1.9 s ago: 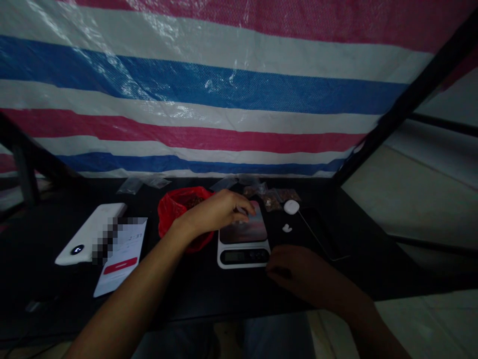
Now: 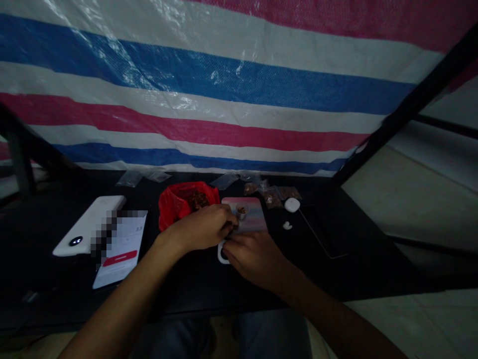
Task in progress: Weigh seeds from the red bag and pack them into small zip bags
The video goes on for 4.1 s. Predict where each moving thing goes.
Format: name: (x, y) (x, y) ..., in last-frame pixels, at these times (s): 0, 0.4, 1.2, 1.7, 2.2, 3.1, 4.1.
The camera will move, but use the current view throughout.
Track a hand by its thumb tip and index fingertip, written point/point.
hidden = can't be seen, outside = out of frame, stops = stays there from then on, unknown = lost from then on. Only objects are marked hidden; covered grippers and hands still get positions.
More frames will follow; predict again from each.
left hand: (229, 226)/(235, 235) (228, 223)/(235, 232) (226, 230)/(232, 232) (244, 207)/(248, 210) (202, 224)/(208, 214) (217, 198)/(226, 199) (241, 204)/(248, 205)
right hand: (227, 252)/(227, 253) (232, 250)/(233, 252) (256, 249)/(254, 249) (253, 219)/(248, 218) (247, 192)/(254, 205) (252, 193)/(262, 208) (254, 198)/(253, 205)

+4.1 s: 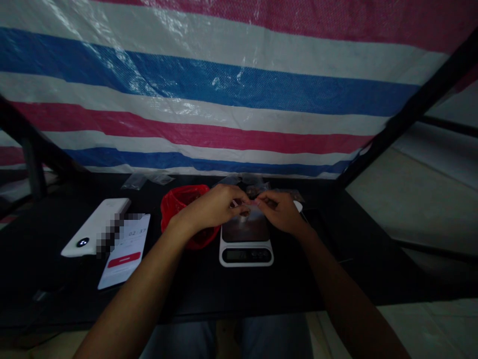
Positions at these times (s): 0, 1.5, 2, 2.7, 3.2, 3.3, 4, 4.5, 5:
left hand: (243, 207)/(250, 208) (218, 205)/(227, 207) (243, 210)/(249, 215) (230, 202)/(238, 202) (230, 203)/(237, 203) (231, 203)/(237, 204) (204, 218)/(211, 217) (202, 223)/(208, 224) (233, 206)/(239, 209)
right hand: (255, 201)/(255, 207) (255, 201)/(252, 206) (250, 211)/(248, 212) (251, 206)/(245, 206) (251, 206)/(246, 209) (251, 206)/(246, 209) (253, 204)/(251, 208) stops

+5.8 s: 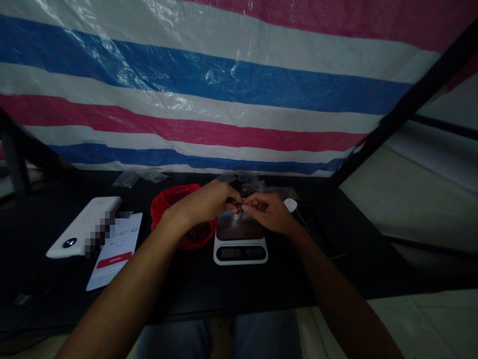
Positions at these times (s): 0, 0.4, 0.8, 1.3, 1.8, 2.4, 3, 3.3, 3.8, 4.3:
left hand: (237, 209)/(244, 213) (239, 206)/(244, 211) (208, 204)/(214, 209) (209, 203)/(215, 205) (230, 198)/(232, 202) (234, 197)/(239, 203) (226, 200)/(229, 201) (232, 197)/(236, 199) (239, 204)/(244, 205) (223, 194)/(231, 191)
right hand: (243, 208)/(241, 207) (254, 201)/(252, 204) (249, 202)/(247, 204) (239, 211)/(236, 211) (245, 202)/(241, 206) (265, 185)/(264, 180) (259, 189)/(258, 189) stops

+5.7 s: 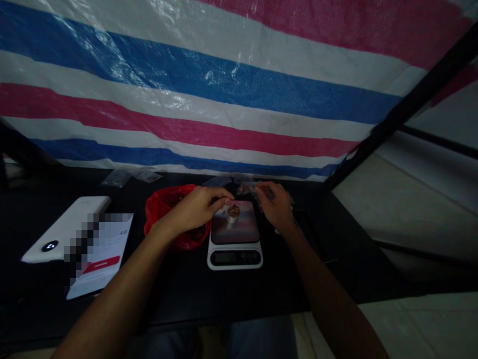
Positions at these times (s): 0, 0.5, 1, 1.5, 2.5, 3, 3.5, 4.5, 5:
small translucent measuring cup: (233, 214) (233, 214) (233, 214) (233, 214) (233, 213) (234, 205) (224, 193) (235, 210) (233, 217)
small clear zip bag: hidden (212, 187) (195, 185) (205, 191) (218, 213) (219, 208) (216, 198) (202, 187) (207, 187)
left hand: (230, 200)/(236, 203) (228, 196)/(220, 161) (202, 176)/(201, 163) (214, 196)/(213, 175) (217, 222)/(227, 195) (222, 219)/(227, 189) (221, 209)/(224, 180) (205, 183)/(196, 156) (218, 191)/(202, 162)
right hand: (258, 189)/(255, 189) (225, 187)/(222, 190) (218, 198)/(215, 204) (231, 200)/(228, 206) (236, 226)/(234, 207) (236, 213)/(229, 202) (230, 201)/(223, 201) (239, 217)/(236, 198) (240, 223)/(237, 224)

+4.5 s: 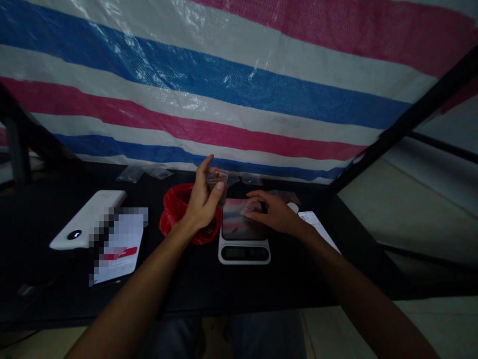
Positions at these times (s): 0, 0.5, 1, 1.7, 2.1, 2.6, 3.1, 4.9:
small clear zip bag: (217, 184) (221, 185) (226, 192) (230, 190) (229, 185) (234, 192) (235, 194) hidden
left hand: (221, 181)/(212, 155) (232, 189)/(217, 160) (237, 198)/(228, 167) (239, 203)/(229, 165) (240, 198)/(227, 163) (233, 180)/(233, 182) (234, 182)/(234, 185) (185, 193)/(181, 183)
right hand: (249, 215)/(246, 196) (251, 221)/(248, 221) (244, 224)/(243, 225) (236, 196)/(237, 192) (243, 185)/(243, 187) (243, 184)/(242, 187) (238, 184)/(238, 187) (231, 190)/(235, 192)

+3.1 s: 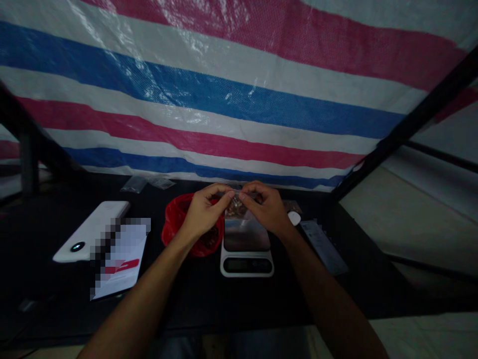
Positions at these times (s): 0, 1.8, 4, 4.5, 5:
left hand: (236, 192)/(235, 195) (187, 203)/(183, 193) (199, 224)/(206, 218) (202, 222)/(207, 221) (198, 222)/(204, 222)
right hand: (239, 194)/(240, 198) (232, 200)/(236, 202) (215, 211)/(207, 217) (250, 210)/(243, 217) (250, 216)/(245, 220)

